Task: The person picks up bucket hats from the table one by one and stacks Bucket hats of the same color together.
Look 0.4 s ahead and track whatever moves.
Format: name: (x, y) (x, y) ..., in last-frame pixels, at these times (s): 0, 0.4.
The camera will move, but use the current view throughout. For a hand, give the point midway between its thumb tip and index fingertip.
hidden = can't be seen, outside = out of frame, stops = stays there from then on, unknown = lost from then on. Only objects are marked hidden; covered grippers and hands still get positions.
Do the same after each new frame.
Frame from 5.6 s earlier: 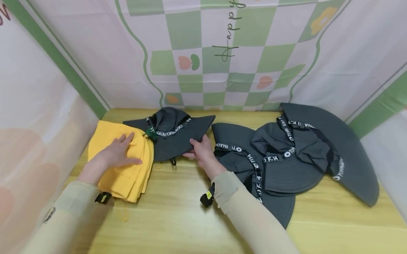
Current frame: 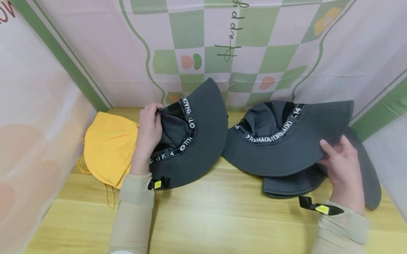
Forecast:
left hand: (167, 111) (181, 112)

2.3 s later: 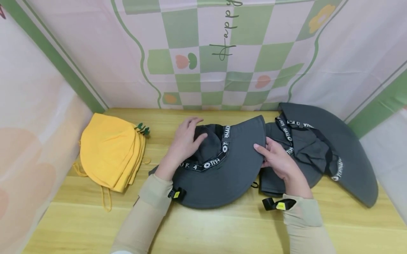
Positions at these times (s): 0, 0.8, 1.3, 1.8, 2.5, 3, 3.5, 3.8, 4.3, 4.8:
dark gray bucket hat: (215, 161) (208, 158) (203, 157) (200, 154) (199, 152) (200, 150) (200, 148) (201, 147) (204, 148) (187, 153)
dark gray bucket hat: (286, 157) (286, 157) (286, 157) (286, 157) (279, 159) (281, 164) (292, 158) (296, 149) (261, 146) (230, 149)
left hand: (213, 127) (192, 147) (187, 150) (183, 146) (182, 143) (183, 141) (184, 138) (185, 136) (193, 136) (199, 128)
right hand: (262, 142) (261, 146) (262, 147) (274, 138) (271, 131) (271, 133) (290, 122) (297, 112) (273, 111) (244, 114)

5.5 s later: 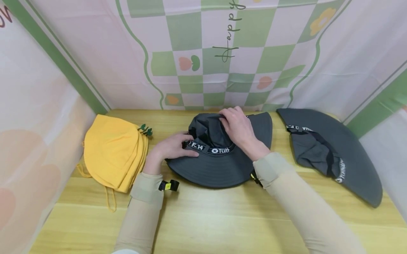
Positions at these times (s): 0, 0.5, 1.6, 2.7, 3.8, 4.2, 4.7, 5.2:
dark gray bucket hat: (332, 150) (332, 150) (334, 148) (316, 152) (234, 150) (224, 150) stops
left hand: (205, 147) (201, 141) (198, 142) (196, 143) (201, 139) (204, 136) (204, 144) (205, 143)
right hand: (228, 116) (230, 123) (294, 141) (299, 138) (254, 114) (241, 110) (235, 108) (239, 119)

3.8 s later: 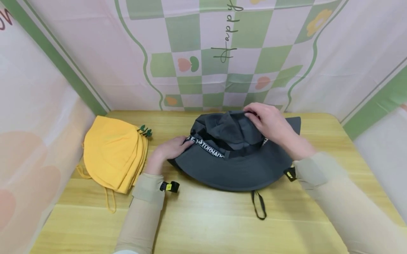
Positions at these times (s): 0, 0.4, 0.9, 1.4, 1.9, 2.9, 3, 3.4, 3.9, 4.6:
dark gray bucket hat: (233, 150) (223, 149) (219, 148) (221, 148) (224, 153) (231, 153) (231, 153) (241, 152) (254, 150) (275, 149)
left hand: (200, 139) (204, 136) (203, 145) (205, 143) (205, 146) (205, 147) (205, 148) (211, 146) (219, 143) (240, 151)
right hand: (253, 114) (240, 110) (234, 108) (237, 119) (252, 134) (261, 136) (262, 137) (266, 152) (277, 157) (307, 155)

